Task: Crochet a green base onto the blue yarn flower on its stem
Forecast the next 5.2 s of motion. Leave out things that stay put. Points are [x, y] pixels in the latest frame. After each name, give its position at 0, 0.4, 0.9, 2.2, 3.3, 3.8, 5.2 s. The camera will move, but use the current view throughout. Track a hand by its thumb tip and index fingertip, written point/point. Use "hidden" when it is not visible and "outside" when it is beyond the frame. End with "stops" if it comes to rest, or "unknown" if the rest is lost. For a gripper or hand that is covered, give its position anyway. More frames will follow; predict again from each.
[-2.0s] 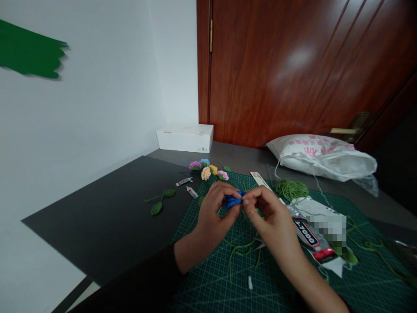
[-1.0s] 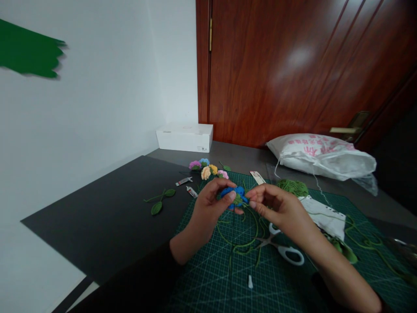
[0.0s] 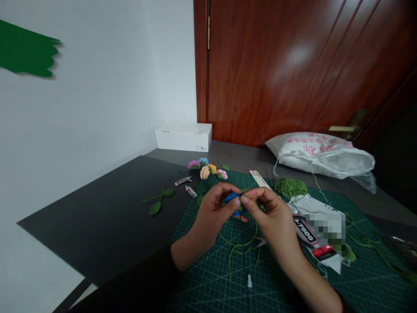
blue yarn flower with green base: [234, 204] [234, 202] [234, 201] [230, 195] [232, 201] stops
left hand: [243, 201]/[240, 195] [242, 199]/[239, 195] [240, 200]/[243, 194] [231, 198]/[231, 202] [239, 198]/[237, 193] stops
right hand: [242, 197]/[245, 198] [244, 195]/[249, 188] [243, 199]/[249, 189] [234, 204]/[235, 206] [242, 197]/[242, 201] stops

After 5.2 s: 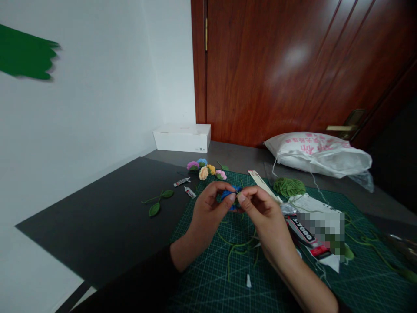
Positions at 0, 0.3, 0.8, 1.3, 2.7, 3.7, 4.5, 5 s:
blue yarn flower with green base: [230, 198] [230, 198] [230, 198] [230, 198] [230, 202] [231, 211] [231, 214] [233, 217]
white-handled scissors: [290, 253] [290, 253] [290, 253] [290, 253] [290, 253] [290, 253] [284, 256] [304, 247]
thin dark green wire stem: hidden hidden hidden hidden hidden [299, 239] [301, 243] [302, 247]
left hand: [235, 197]/[234, 193] [235, 197]/[234, 194] [234, 199]/[234, 195] [235, 199]/[235, 195] [236, 196]/[238, 192] [242, 201]/[242, 204] [239, 201]/[242, 206] [240, 202]/[243, 208]
right hand: [239, 195]/[239, 199] [239, 194]/[241, 199] [239, 194]/[242, 201] [238, 195]/[240, 201] [243, 192]/[243, 197] [299, 229]/[298, 231] [290, 247]/[279, 245] [283, 237]/[284, 229]

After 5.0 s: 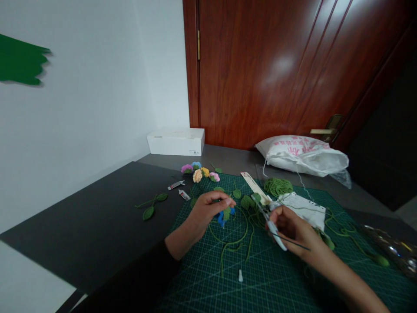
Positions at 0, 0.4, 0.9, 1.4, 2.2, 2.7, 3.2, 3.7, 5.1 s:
blue yarn flower with green base: [225, 216] [224, 224] [226, 228] [225, 230] [226, 230] [226, 231] [227, 235] [225, 235] [230, 227]
white-handled scissors: [270, 225] [257, 232] [256, 235] [256, 234] [269, 222] [260, 236] [258, 234] [259, 236] [261, 242]
thin dark green wire stem: [288, 240] [284, 243] [291, 263] [290, 268] [297, 269] [301, 269] hidden hidden hidden
left hand: [232, 201]/[234, 207] [236, 205]/[237, 215] [240, 211]/[238, 224] [240, 213]/[237, 227] [240, 212]/[237, 226] [241, 214]/[240, 227] [243, 218]/[240, 232] [242, 221]/[240, 233] [239, 210]/[243, 220]
right hand: [271, 232]/[272, 225] [251, 242]/[249, 223] [251, 241]/[249, 225] [253, 238]/[250, 227] [263, 225]/[263, 215] [255, 244]/[249, 223] [261, 241]/[250, 220] [263, 241]/[252, 224] [274, 247]/[255, 230]

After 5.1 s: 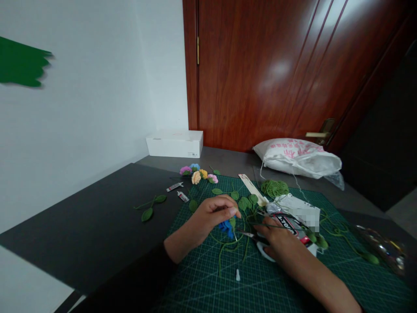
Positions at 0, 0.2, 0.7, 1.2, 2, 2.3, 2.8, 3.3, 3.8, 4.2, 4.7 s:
blue yarn flower with green base: [227, 227] [227, 225] [221, 224] [225, 214] [229, 207] [229, 207] [229, 209] [229, 207] [229, 204] stops
thin dark green wire stem: hidden [297, 251] [281, 245] [262, 238] [257, 248] [255, 248] hidden hidden hidden hidden hidden
left hand: [236, 210]/[241, 220] [234, 210]/[239, 219] [232, 208]/[238, 208] [224, 193]/[230, 194] [236, 210]/[234, 198] [235, 210]/[235, 200] [235, 211]/[234, 203] [232, 211]/[233, 205] stops
right hand: [270, 247]/[253, 230] [271, 248]/[255, 234] [225, 217]/[228, 207] [229, 202]/[231, 207] [236, 200]/[236, 200] [235, 199]/[236, 202] [235, 198]/[236, 204] stops

